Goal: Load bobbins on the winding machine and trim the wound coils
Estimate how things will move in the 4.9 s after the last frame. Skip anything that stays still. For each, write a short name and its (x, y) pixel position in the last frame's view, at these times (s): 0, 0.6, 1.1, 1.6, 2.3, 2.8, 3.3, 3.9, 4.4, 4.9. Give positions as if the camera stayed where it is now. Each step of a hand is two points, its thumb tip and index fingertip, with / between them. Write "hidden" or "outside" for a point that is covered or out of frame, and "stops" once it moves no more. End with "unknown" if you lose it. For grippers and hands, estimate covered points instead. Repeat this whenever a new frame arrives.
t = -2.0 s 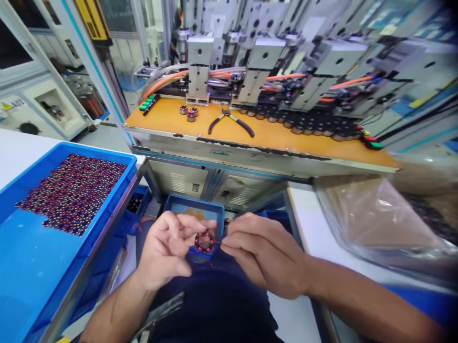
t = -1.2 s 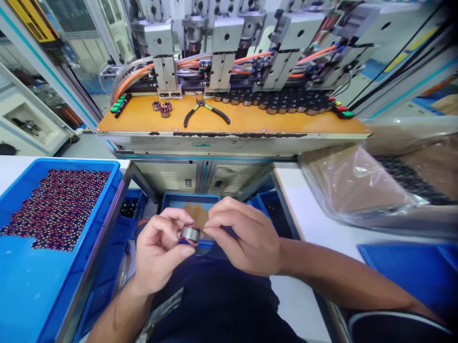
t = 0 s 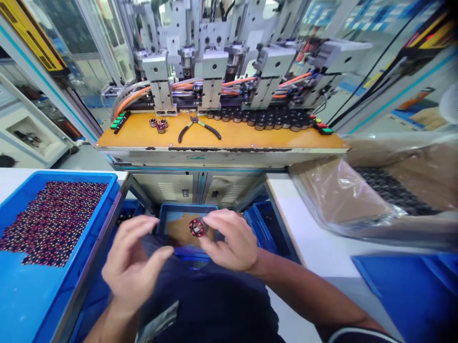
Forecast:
red-wound stator coil: (198, 227) (188, 228) (188, 233) (185, 238) (184, 239) (161, 228) (143, 234) (158, 229) (163, 232) (164, 234)
green and black wire cutters: (197, 124) (197, 124) (197, 124) (197, 124) (197, 124) (197, 124) (200, 175) (203, 249) (200, 256) (200, 257)
left hand: (175, 245)/(155, 221) (191, 237)/(191, 221) (187, 244)/(191, 230) (188, 249)/(187, 234) (183, 251)/(186, 237) (160, 238)/(160, 232) (143, 242)/(141, 237) (158, 238)/(158, 232) (164, 242)/(164, 235) (165, 243)/(166, 236)
right hand: (201, 228)/(201, 224) (198, 250)/(207, 248) (199, 230)/(196, 234) (203, 229)/(200, 230) (194, 231)/(196, 240) (177, 132)/(186, 122) unknown

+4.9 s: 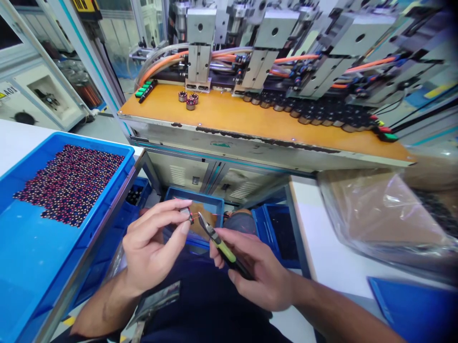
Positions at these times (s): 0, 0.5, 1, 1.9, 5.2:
green and black wire cutters: (222, 246) (223, 237) (232, 252) (225, 251) (238, 108)
left hand: (184, 224)/(191, 218) (184, 226)/(191, 221) (188, 237)/(171, 221) (186, 237)/(175, 218) unknown
right hand: (229, 272)/(213, 231) (226, 264)/(208, 228) (248, 291)/(227, 238) (240, 288)/(211, 237) unknown

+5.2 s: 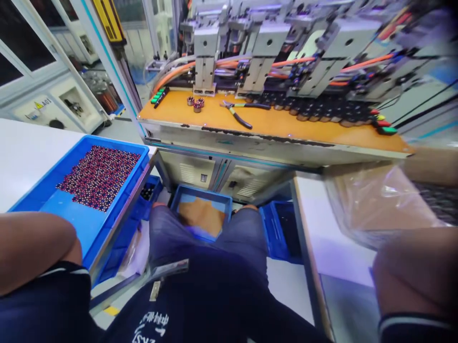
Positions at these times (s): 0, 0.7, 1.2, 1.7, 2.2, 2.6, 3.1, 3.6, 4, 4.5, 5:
red-wound stator coil: (198, 107) (190, 100) (195, 127) (205, 177) (216, 190) (214, 190) (213, 193) (212, 192) (209, 192) (213, 199) (215, 199)

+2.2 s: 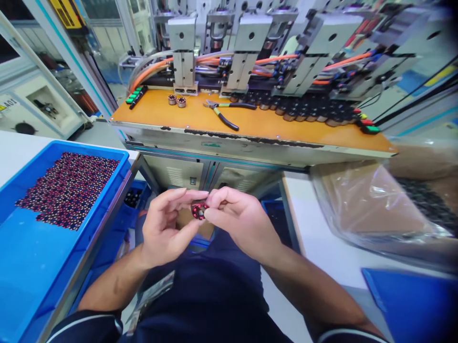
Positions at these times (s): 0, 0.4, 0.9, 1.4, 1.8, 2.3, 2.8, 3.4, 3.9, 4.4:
red-wound stator coil: (200, 211) (201, 211) (200, 215) (197, 213) (194, 213) (201, 220) (201, 220) (205, 225) (220, 229) (221, 232)
left hand: (202, 222)/(187, 191) (200, 223)/(182, 193) (195, 222)/(180, 196) (198, 221)/(177, 199) (197, 222)/(176, 203) (200, 230)/(186, 210) (200, 230)/(187, 209) (203, 230)/(202, 221) (212, 241)/(206, 240) (202, 244)/(207, 241)
right hand: (202, 212)/(211, 214) (205, 210)/(212, 216) (204, 215)/(209, 218) (207, 210)/(213, 216) (197, 253)/(213, 235) (204, 227)/(203, 231) (208, 226)/(207, 231) (213, 235)/(221, 227) (213, 238)/(214, 237) (210, 248)/(211, 243)

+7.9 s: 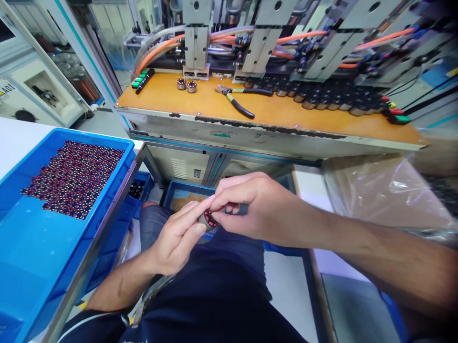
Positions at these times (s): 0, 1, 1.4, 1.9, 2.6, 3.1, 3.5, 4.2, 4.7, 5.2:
red-wound stator coil: (209, 219) (192, 210) hidden hidden hidden hidden hidden hidden hidden hidden
copper-wound stator coil: (182, 84) (182, 84) (176, 84) (146, 120) (190, 202) (208, 217) (205, 212) (207, 213) (210, 216) (212, 224)
left hand: (205, 227)/(221, 196) (167, 102)/(158, 78) (181, 71)/(176, 67) (155, 127)/(148, 113) (195, 216)/(169, 177) (212, 229)/(191, 190) (206, 225)/(188, 181) (212, 228)/(195, 183) (212, 232)/(214, 207) (214, 240)/(216, 213)
right hand: (214, 214)/(213, 225) (248, 215)/(249, 225) (247, 228)/(247, 241) (243, 210)/(243, 223) (226, 244)/(218, 252) (208, 214)/(220, 219) (216, 213)/(222, 208) (214, 208)/(219, 218) (215, 211)/(224, 223) (224, 222)/(236, 226)

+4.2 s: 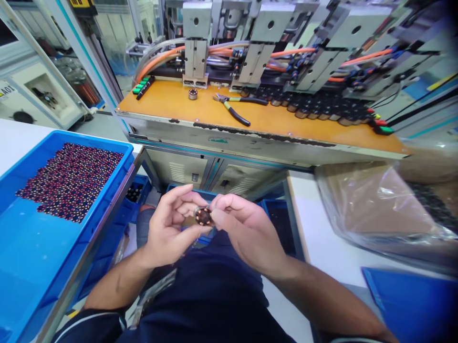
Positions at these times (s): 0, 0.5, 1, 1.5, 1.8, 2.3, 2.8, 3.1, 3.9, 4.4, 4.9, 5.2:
copper-wound stator coil: (204, 217) (207, 220) (209, 227) (217, 242) (215, 242) (214, 236) (208, 227) (209, 229) (204, 234) (203, 239) (204, 239) (207, 233)
left hand: (209, 232)/(193, 187) (209, 236)/(210, 211) (210, 243)/(212, 217) (215, 258)/(222, 233) (214, 260)/(219, 235) (213, 253)/(217, 229) (211, 246)/(212, 222) (211, 248)/(214, 221) (210, 261)/(212, 223) (204, 262)/(214, 230) (205, 260)/(215, 231) (214, 258)/(217, 224)
right hand: (211, 212)/(216, 222) (212, 215)/(221, 227) (220, 225)/(232, 229) (217, 239)/(215, 229) (201, 226)/(210, 229) (200, 214)/(211, 222) (215, 223)/(225, 225) (216, 224)/(225, 237) (216, 232)/(219, 244) (230, 239)/(224, 236) (221, 243)/(218, 248) (222, 232)/(217, 235)

